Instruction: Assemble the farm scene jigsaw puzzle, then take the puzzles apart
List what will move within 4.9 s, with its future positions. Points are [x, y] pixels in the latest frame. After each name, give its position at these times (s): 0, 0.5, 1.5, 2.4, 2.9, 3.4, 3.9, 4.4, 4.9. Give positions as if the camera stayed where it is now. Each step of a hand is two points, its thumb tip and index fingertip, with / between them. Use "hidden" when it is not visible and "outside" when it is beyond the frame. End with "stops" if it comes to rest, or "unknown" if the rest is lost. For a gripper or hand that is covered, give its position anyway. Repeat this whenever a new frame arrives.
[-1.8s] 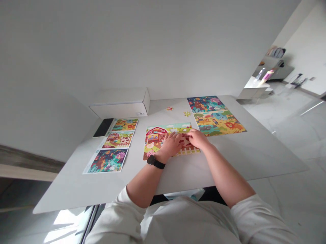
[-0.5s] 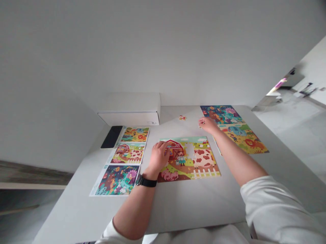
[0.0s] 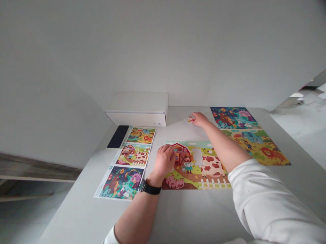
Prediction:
red and cream puzzle piece: [191, 119] [205, 136] [206, 159] [203, 161] stops
left hand: [173, 153]/[178, 148] [177, 153]/[181, 148] [201, 159]/[197, 153] [197, 160]/[198, 154] [191, 159]/[194, 152] [190, 160]/[194, 156] [188, 163]/[198, 161] [189, 165]/[199, 163] [190, 165]/[199, 164]
right hand: [192, 121]/[190, 116] [206, 136]/[206, 133] [210, 158]/[209, 153] [207, 159]/[205, 155] [204, 158]/[201, 156] [203, 157]/[200, 154] [209, 157]/[204, 154] [204, 158]/[201, 155] [203, 159]/[200, 156]

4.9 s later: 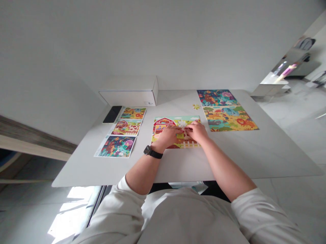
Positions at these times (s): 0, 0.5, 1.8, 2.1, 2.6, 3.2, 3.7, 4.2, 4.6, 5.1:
red and cream puzzle piece: [184, 129] [184, 129] [176, 121] [176, 120] [179, 124] [175, 123] [176, 124] [172, 122] [178, 126] hidden
yellow-green puzzle piece: [196, 106] [196, 106] [196, 107] [196, 103] [183, 123] [181, 121] [182, 122] [176, 117] [182, 120] [183, 125]
left hand: [175, 135]/[183, 134] [181, 137]/[184, 136] [174, 122]/[177, 121] [175, 122]/[177, 119] [179, 125]/[180, 126] [176, 121]/[175, 124] [177, 123]/[175, 127] [173, 119]/[171, 124] [177, 122]/[176, 126] [174, 127]/[175, 123]
right hand: [186, 130]/[184, 129] [187, 130]/[185, 128] [199, 108]/[199, 105] [197, 103]/[201, 101] [183, 123]/[183, 123] [184, 122]/[185, 122] [184, 121]/[185, 122] [191, 117]/[191, 113] [184, 125]/[181, 119] [186, 126]/[183, 123]

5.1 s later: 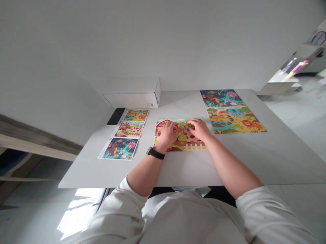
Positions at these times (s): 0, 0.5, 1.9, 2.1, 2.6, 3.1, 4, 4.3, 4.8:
farm scene jigsaw puzzle: [180, 135] [180, 135] [180, 135] [180, 135] [180, 135] [180, 131] [185, 108] stops
left hand: [176, 129]/[178, 125] [179, 132]/[181, 128] [184, 136]/[186, 130] [184, 136]/[187, 130] [180, 142]/[182, 133] [166, 148]/[171, 144] [176, 117]/[179, 116] [176, 120]/[178, 116] [183, 127]/[186, 126]
right hand: [189, 127]/[186, 125] [188, 128]/[184, 125] [188, 130]/[184, 127] [189, 130]/[184, 128] [194, 137]/[190, 130] [203, 147]/[195, 144] [202, 119]/[196, 116] [202, 119]/[196, 115] [193, 125]/[189, 125]

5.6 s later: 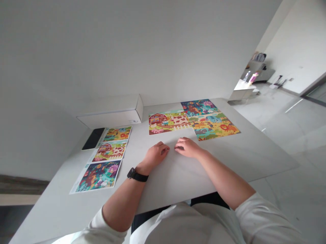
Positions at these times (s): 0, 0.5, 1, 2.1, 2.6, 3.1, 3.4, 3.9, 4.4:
farm scene jigsaw puzzle: [169, 122] [169, 122] [168, 121] [168, 147] [167, 147] [165, 148] [163, 146] [161, 147] [157, 151]
left hand: [167, 150]/[170, 150] [166, 150]/[170, 151] [159, 138]/[160, 133] [145, 154]/[145, 148] [145, 128]/[142, 129] [148, 137]/[144, 132] [145, 136]/[143, 129] [142, 138]/[139, 130] [137, 137]/[132, 134]
right hand: [175, 150]/[174, 150] [176, 148]/[175, 149] [182, 129]/[179, 128] [187, 144]/[184, 140] [184, 128]/[185, 125] [180, 132]/[182, 128] [183, 129]/[182, 124] [184, 130]/[182, 125] [180, 130]/[180, 125]

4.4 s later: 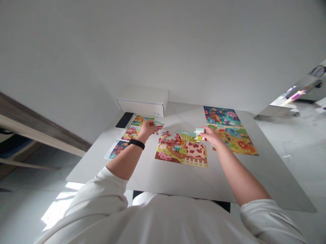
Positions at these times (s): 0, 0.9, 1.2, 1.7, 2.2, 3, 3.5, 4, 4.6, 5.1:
left hand: [158, 129]/[155, 125] [173, 139]/[171, 137] [178, 146]/[177, 144] [176, 142]/[174, 140] [164, 144]/[170, 136] [179, 132]/[180, 130] [177, 135]/[179, 133] [178, 142]/[180, 138] [181, 137]/[182, 135] [187, 144]/[186, 136]
right hand: [197, 134]/[198, 129] [180, 141]/[180, 139] [183, 147]/[183, 143] [188, 148]/[187, 146] [194, 139]/[193, 137] [189, 135]/[187, 134] [192, 131]/[191, 129] [187, 137]/[185, 133] [204, 150]/[202, 147] [204, 142]/[203, 141]

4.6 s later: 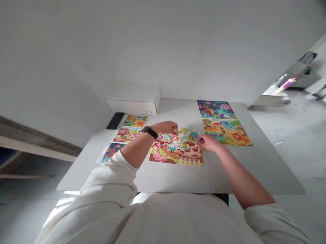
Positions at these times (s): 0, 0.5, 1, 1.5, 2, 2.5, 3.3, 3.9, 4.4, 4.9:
farm scene jigsaw puzzle: [177, 148] [180, 150] [179, 150] [179, 151] [181, 155] [180, 155] [178, 160] [176, 160] [177, 161] [176, 156]
left hand: [175, 134]/[176, 132] [182, 140]/[181, 133] [172, 132]/[173, 129] [181, 149]/[182, 142] [180, 145]/[184, 137] [173, 141]/[174, 133] [162, 161]/[165, 151] [165, 165]/[170, 152] [167, 162]/[172, 151] [167, 151]/[170, 152]
right hand: [199, 145]/[198, 143] [199, 137]/[198, 136] [197, 133]/[196, 131] [192, 150]/[192, 144] [192, 153]/[190, 146] [192, 151]/[191, 146] [191, 143]/[191, 141] [188, 167]/[188, 157] [183, 161]/[182, 153] [181, 152]/[181, 152]

